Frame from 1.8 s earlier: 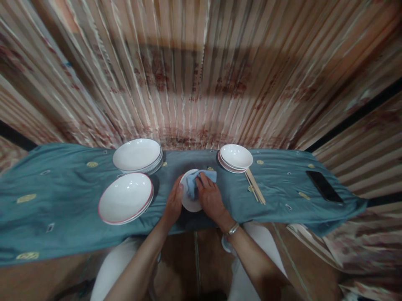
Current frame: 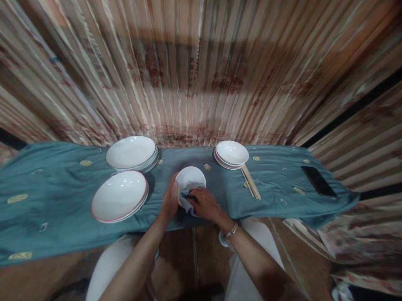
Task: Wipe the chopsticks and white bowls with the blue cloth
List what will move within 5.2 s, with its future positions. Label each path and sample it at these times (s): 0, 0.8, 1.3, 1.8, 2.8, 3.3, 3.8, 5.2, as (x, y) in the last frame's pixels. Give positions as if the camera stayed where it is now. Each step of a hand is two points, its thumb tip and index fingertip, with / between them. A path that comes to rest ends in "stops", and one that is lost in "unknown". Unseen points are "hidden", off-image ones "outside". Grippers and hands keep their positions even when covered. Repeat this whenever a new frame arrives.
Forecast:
small white bowl with red pattern: (190, 185) (193, 186) (190, 191) (191, 189) (192, 192) (189, 196) stops
blue cloth: (187, 198) (181, 188) (183, 180) (193, 178) (199, 179) (194, 180) (197, 186) (192, 180)
left hand: (175, 181)/(180, 173) (176, 185)/(179, 177) (181, 187)/(180, 174) (181, 184)/(183, 173) (179, 186)/(175, 176) (184, 182)/(182, 176) (179, 181)/(176, 177) (179, 181)/(171, 174)
right hand: (188, 200)/(187, 198) (187, 196)/(179, 175) (187, 176)/(181, 167) (201, 174)/(198, 172) (207, 176)/(201, 171) (200, 178)/(194, 173) (204, 182)/(200, 180) (198, 176)/(193, 172)

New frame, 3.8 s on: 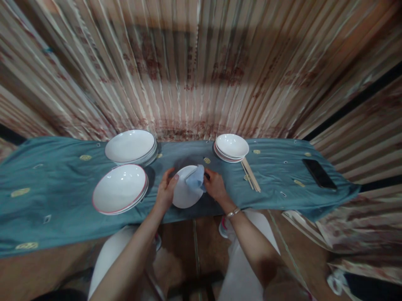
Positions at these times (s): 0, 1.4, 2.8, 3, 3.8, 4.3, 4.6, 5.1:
blue cloth: (196, 179) (191, 173) (186, 195) (178, 200) (183, 189) (175, 195) (175, 200) (185, 201)
right hand: (203, 175)/(199, 173) (197, 169)/(192, 165) (190, 195)/(187, 196) (181, 203)/(176, 200) (185, 197)/(180, 193) (175, 204)/(169, 190) (176, 205)/(170, 196) (189, 204)/(182, 201)

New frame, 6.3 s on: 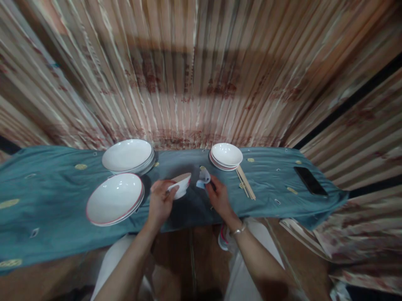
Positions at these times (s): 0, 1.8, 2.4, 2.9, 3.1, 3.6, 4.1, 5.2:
blue cloth: (203, 177) (182, 173) (190, 170) (179, 178) (179, 178) (192, 171) (197, 177) (174, 178)
right hand: (206, 183)/(201, 176) (187, 182)/(182, 170) (195, 178)/(191, 166) (178, 197)/(171, 181) (180, 192)/(175, 176) (197, 176)/(194, 167) (201, 173)/(197, 167) (174, 197)/(167, 182)

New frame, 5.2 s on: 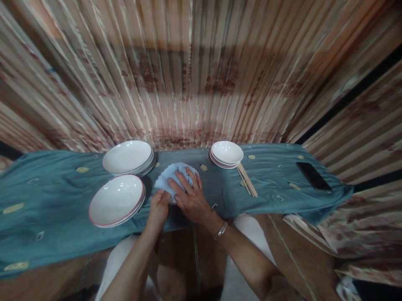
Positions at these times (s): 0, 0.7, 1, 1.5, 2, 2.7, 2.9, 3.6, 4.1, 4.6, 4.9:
blue cloth: (174, 178) (192, 178) (182, 172) (183, 167) (194, 176) (195, 172) (188, 167) (175, 175) (190, 178) (173, 176) (183, 167)
right hand: (175, 196)/(168, 182) (195, 174)/(190, 167) (184, 185)/(183, 169) (187, 176)/(183, 164) (194, 170)/(189, 166) (197, 170)/(193, 162) (191, 173)/(188, 163) (176, 190)/(170, 175) (193, 174)/(188, 166) (173, 193)/(168, 178) (188, 177)/(185, 164)

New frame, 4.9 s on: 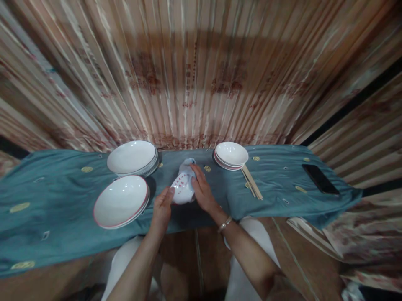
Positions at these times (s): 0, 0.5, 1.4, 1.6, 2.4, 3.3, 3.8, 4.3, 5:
small white bowl with red pattern: (184, 186) (176, 183) (171, 183) (173, 183) (179, 183) (178, 182) (173, 181) (167, 178) (180, 178)
blue cloth: (188, 168) (190, 176) (174, 192) (173, 191) (179, 173) (192, 170) (187, 184) (171, 200) (177, 185)
left hand: (175, 188)/(177, 189) (165, 182)/(170, 179) (162, 182)/(168, 179) unknown
right hand: (193, 178)/(189, 166) (191, 181)/(191, 172) (169, 217)/(170, 194) (167, 218)/(165, 197) (181, 188)/(177, 172) (196, 178)/(192, 168) (180, 198)/(190, 179) (166, 227)/(173, 198) (173, 207)/(173, 185)

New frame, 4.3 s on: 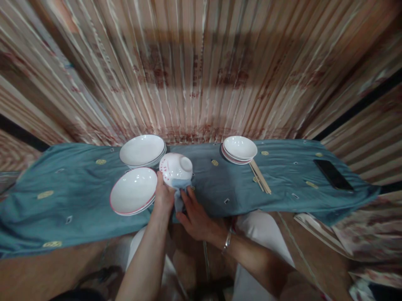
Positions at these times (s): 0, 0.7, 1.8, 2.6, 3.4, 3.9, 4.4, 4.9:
small white bowl with red pattern: (176, 171) (188, 170) (184, 173) (186, 173) (186, 173) (190, 172) (191, 172) (188, 173)
blue cloth: (181, 191) (186, 176) (198, 172) (202, 166) (198, 176) (199, 170) (205, 168) (200, 178)
left hand: (160, 170)/(168, 163) (177, 171)/(183, 169) (171, 171)/(179, 163) (174, 172)/(180, 164) (173, 171)/(180, 164) (178, 171)/(186, 166) (179, 171)/(186, 166) (173, 172)/(183, 164)
right hand: (176, 215)/(182, 189) (183, 197)/(182, 177) (193, 186)/(197, 172) (195, 183)/(199, 167) (196, 191)/(195, 175) (194, 187)/(197, 169) (207, 175)/(204, 164) (196, 190)/(203, 175)

